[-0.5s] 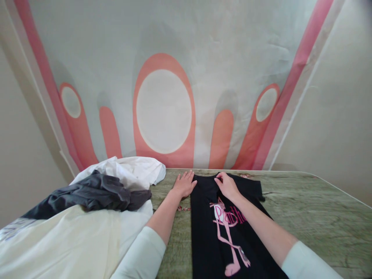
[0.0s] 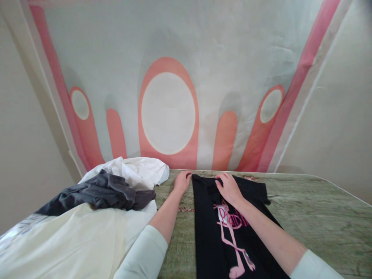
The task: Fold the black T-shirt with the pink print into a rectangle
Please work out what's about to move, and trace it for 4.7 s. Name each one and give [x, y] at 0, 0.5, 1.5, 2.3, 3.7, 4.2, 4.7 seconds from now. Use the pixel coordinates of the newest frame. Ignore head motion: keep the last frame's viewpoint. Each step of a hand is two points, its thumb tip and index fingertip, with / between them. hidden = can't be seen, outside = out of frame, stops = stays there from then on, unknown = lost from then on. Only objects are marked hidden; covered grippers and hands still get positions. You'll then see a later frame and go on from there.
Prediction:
left hand: [189, 175]/[192, 173] [194, 176]/[195, 177] [201, 180]/[203, 181] [200, 183]/[204, 184] [211, 183]/[210, 175] [198, 178]/[193, 170] [194, 173]/[194, 170]
right hand: [217, 182]/[215, 180] [199, 202]/[197, 193] [200, 201]/[199, 193] [246, 182]/[246, 177] [260, 186]/[262, 180] stops

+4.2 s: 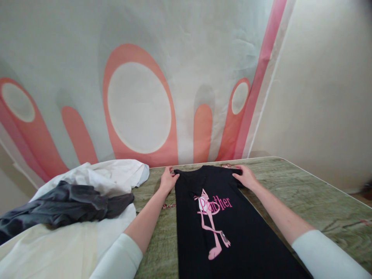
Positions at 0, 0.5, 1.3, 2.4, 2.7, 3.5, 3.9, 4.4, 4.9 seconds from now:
black T-shirt with pink print: [214, 211] [214, 212] [214, 211] [212, 209] [204, 204] stops
left hand: [178, 175]/[173, 168] [175, 170]/[175, 168] [179, 171]/[180, 168] [179, 176]/[180, 170] [175, 171]/[177, 168] [220, 200]/[219, 186] [235, 221]/[244, 218] [229, 211]/[232, 199] [222, 192]/[224, 188]
right hand: [234, 174]/[235, 167] [236, 173]/[236, 166] [237, 173]/[237, 167] [234, 175]/[234, 170] [230, 175]/[229, 171] [232, 174]/[232, 169] [232, 174]/[232, 169] [230, 171]/[233, 165] [227, 167]/[230, 165]

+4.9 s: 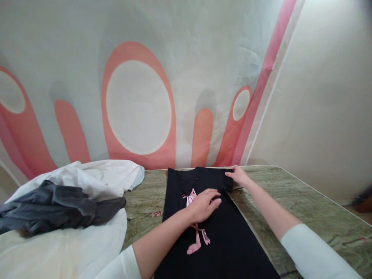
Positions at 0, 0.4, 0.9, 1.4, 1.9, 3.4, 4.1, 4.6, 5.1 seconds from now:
black T-shirt with pink print: [201, 211] [199, 211] [194, 213] [194, 213] [194, 215] [189, 208] [192, 198] [194, 204] [195, 202]
left hand: [221, 201]/[223, 196] [195, 172]/[197, 172] [197, 177]/[196, 173] [196, 180]/[195, 178] [190, 182]/[190, 177] [168, 168]/[168, 163] [186, 176]/[188, 172] [206, 210]/[206, 205] [214, 210]/[214, 201]
right hand: [226, 173]/[228, 171] [207, 164]/[209, 161] [205, 174]/[206, 168] outside/[225, 272] outside [202, 180]/[205, 173] [219, 222]/[215, 218] [249, 251]/[237, 244] [250, 246]/[246, 248]

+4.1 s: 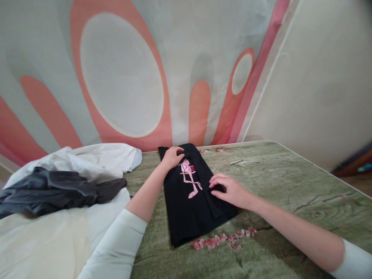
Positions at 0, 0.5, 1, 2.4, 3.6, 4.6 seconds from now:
black T-shirt with pink print: [189, 175] [191, 179] [192, 178] [194, 180] [193, 181] [193, 187]
left hand: [183, 155]/[184, 152] [203, 184]/[203, 180] [210, 183]/[210, 175] [225, 222]/[228, 215] [227, 233]/[226, 231] [197, 200]/[193, 181]
right hand: [215, 193]/[211, 190] [241, 213]/[231, 209] [243, 209]/[239, 211] [247, 219]/[240, 215] [248, 226]/[246, 228] [245, 245]/[233, 244]

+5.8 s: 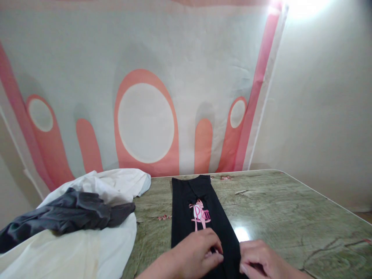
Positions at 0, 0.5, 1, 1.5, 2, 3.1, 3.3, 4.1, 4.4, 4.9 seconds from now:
left hand: [222, 261]/[225, 257] [193, 183]/[190, 177] [189, 180]/[189, 175] [196, 184]/[190, 177] [195, 183]/[190, 177] [199, 189]/[200, 185] [203, 193]/[202, 187] [201, 191]/[201, 188] [196, 193]/[198, 188] [198, 190]/[198, 184]
right hand: [243, 268]/outside [217, 188]/[212, 184] [218, 189]/[213, 185] [211, 194]/[207, 189] [210, 197]/[209, 192] [208, 201]/[207, 200] [206, 202]/[208, 199] [209, 202]/[208, 203] [209, 201]/[210, 205] [209, 199]/[206, 198]

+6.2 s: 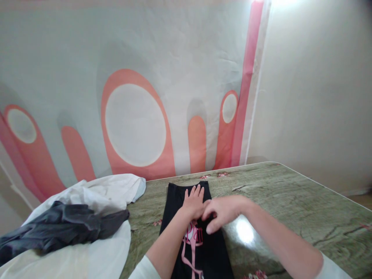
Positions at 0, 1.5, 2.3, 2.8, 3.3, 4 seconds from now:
black T-shirt with pink print: [192, 236] [196, 240] [196, 238] [208, 228] stops
left hand: [210, 202]/[205, 189] [210, 200]/[204, 189] [182, 191]/[183, 191] [175, 188]/[174, 181] [173, 188]/[174, 180] [175, 190]/[177, 185]

